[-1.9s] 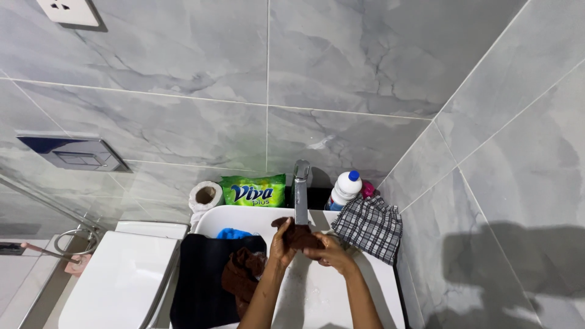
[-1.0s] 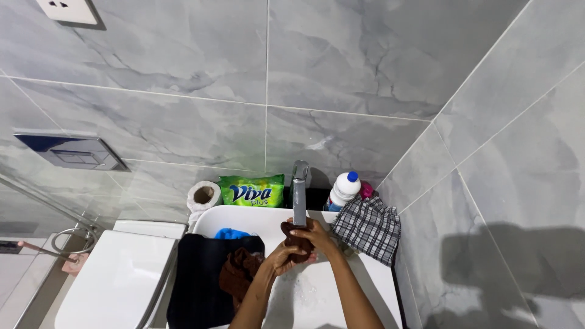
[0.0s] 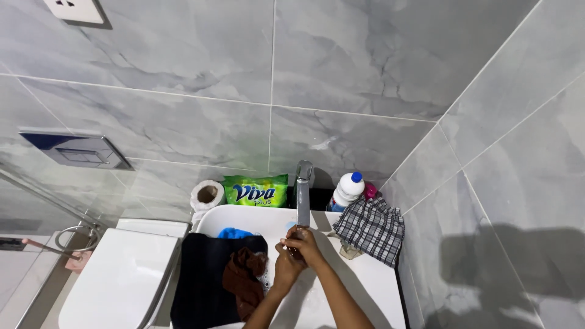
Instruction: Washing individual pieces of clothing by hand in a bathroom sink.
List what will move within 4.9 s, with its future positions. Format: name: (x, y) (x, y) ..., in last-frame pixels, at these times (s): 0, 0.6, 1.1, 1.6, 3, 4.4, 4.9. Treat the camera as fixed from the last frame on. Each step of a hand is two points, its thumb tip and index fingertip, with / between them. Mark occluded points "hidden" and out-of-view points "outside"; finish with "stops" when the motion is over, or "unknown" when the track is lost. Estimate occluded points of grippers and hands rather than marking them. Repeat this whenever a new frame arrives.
brown washcloth: (294, 247) (298, 247) (305, 263) (302, 265) (308, 254) (325, 281) (315, 269)
left hand: (307, 261)/(296, 251) (309, 257)/(298, 252) (302, 249)/(313, 275) (314, 276)/(313, 271) (312, 262)/(301, 244) (315, 288)/(342, 281) (326, 299)/(326, 274)
right hand: (282, 243)/(288, 239) (290, 236)/(299, 232) (314, 256)/(294, 238) (294, 247)/(292, 250) (318, 229)/(310, 235) (363, 275)/(354, 266) (300, 265)/(299, 266)

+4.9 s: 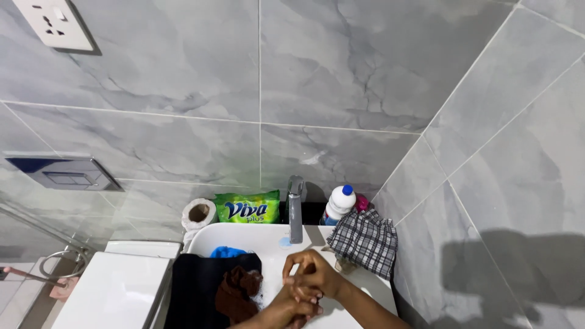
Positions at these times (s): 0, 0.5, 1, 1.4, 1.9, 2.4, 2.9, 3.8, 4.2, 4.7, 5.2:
brown washcloth: (306, 281) (300, 281) (293, 273) (293, 273) (293, 272) (297, 265) (286, 241) (279, 232) (267, 239) (272, 235) (277, 243)
left hand: (318, 312)/(317, 285) (309, 296)/(304, 272) (306, 288)/(292, 269) (303, 284)/(294, 265) (299, 283)/(293, 264) (304, 277)/(291, 256) (283, 250)/(276, 230) (233, 217)/(226, 210) (219, 214)/(219, 203) (223, 213)/(219, 176) (208, 205)/(203, 183)
right hand: (290, 278)/(289, 279) (282, 274)/(282, 277) (289, 252)/(288, 257) (303, 240)/(298, 249) (305, 241)/(298, 249) (300, 241)/(294, 242) (310, 238)/(307, 231) (343, 221)/(344, 208) (339, 225)/(343, 220) (317, 233)/(303, 234) (336, 235)/(342, 197)

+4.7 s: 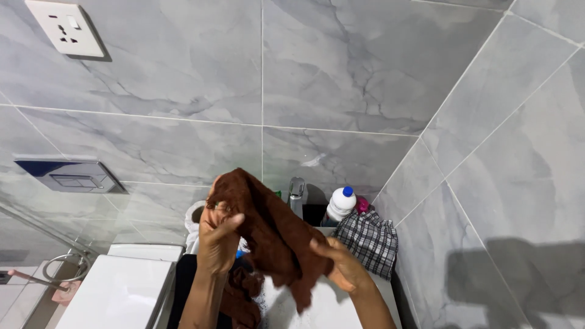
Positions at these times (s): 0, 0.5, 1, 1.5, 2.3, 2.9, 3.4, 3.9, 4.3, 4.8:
brown washcloth: (276, 238) (281, 246) (283, 236) (283, 222) (240, 257) (253, 247) (266, 246) (261, 241) (271, 243) (307, 246)
left hand: (229, 214)/(226, 179) (214, 208)/(210, 186) (215, 215)/(216, 202) (218, 213)/(218, 202) (222, 239)/(223, 237) (263, 219)/(273, 208) (234, 220)/(276, 201) (223, 230)/(265, 208) (249, 217)/(272, 208) (288, 243)/(286, 233)
right hand: (320, 237)/(306, 238) (339, 239)/(345, 201) (349, 219)/(346, 207) (344, 220)/(348, 216) (251, 319)/(244, 303) (241, 249)/(243, 242) (271, 206)/(283, 192) (287, 219)/(294, 205) (292, 235)/(298, 220) (323, 233)/(324, 218)

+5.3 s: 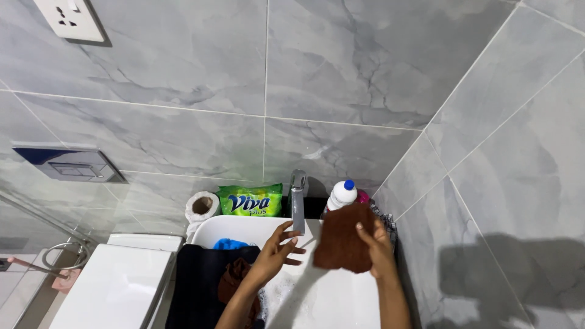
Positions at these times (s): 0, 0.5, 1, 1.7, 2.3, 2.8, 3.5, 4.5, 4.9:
brown washcloth: (346, 239) (366, 229) (366, 229) (371, 232) stops
brown washcloth: (233, 279) (233, 279) (244, 301) (288, 272) (298, 269) (287, 256) (284, 249) (285, 267) (293, 250)
left hand: (294, 239)/(292, 221) (268, 235)/(268, 229) (260, 277)/(258, 258) (277, 270)/(272, 246) (248, 248)/(243, 240) (260, 251)/(259, 237) (299, 256)/(293, 245) (299, 255)/(295, 260) (301, 254)/(295, 252)
right hand: (357, 226)/(360, 211) (379, 220)/(393, 213) (377, 226)/(388, 218) (294, 274)/(292, 265) (326, 241)/(312, 250) (317, 244)/(315, 240) (293, 228)/(292, 224) (283, 234)/(283, 236) (294, 232)/(296, 238)

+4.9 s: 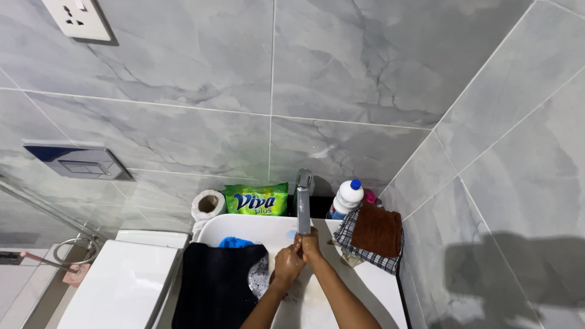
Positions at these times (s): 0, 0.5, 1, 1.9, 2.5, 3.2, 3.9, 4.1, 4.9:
brown washcloth: (298, 249) (294, 241) (289, 241) (290, 247) (291, 243) (294, 242) (290, 250) (292, 254) (292, 255)
left hand: (305, 253)/(299, 251) (301, 247)/(295, 230) (280, 236)/(285, 230) (273, 235)/(282, 238) (266, 232)/(278, 227) (282, 234)/(285, 239) (266, 235)/(259, 228) (255, 236)/(255, 226) (281, 230)/(279, 233)
right hand: (298, 230)/(300, 237) (309, 228)/(304, 225) (306, 240)/(291, 240) (299, 233)/(301, 240) (313, 237)/(312, 231) (300, 245)/(306, 244) (318, 236)/(319, 228) (313, 271)/(308, 243) (306, 237)/(296, 233)

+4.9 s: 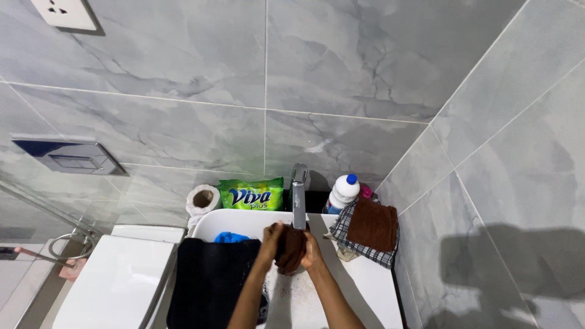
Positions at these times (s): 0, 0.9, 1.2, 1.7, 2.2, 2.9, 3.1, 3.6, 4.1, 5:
brown washcloth: (290, 249) (285, 244) (295, 260) (297, 245) (296, 243) (293, 230) (292, 234) (288, 240) (292, 239) (294, 242)
left hand: (279, 224)/(277, 227) (290, 245)/(291, 243) (303, 251)/(307, 254) (303, 254)/(299, 254) (301, 248)/(293, 247) (306, 240)/(294, 229) (305, 236)/(297, 227) (287, 226)/(284, 222) (295, 221)/(287, 208) (291, 205)/(292, 221)
right hand: (304, 230)/(294, 227) (292, 236)/(299, 217) (304, 234)/(288, 215) (286, 219)/(288, 226) (298, 225)/(297, 231) (303, 230)/(298, 223) (314, 231)/(299, 231) (304, 235)/(297, 234) (304, 232)/(290, 234) (286, 253)/(283, 245)

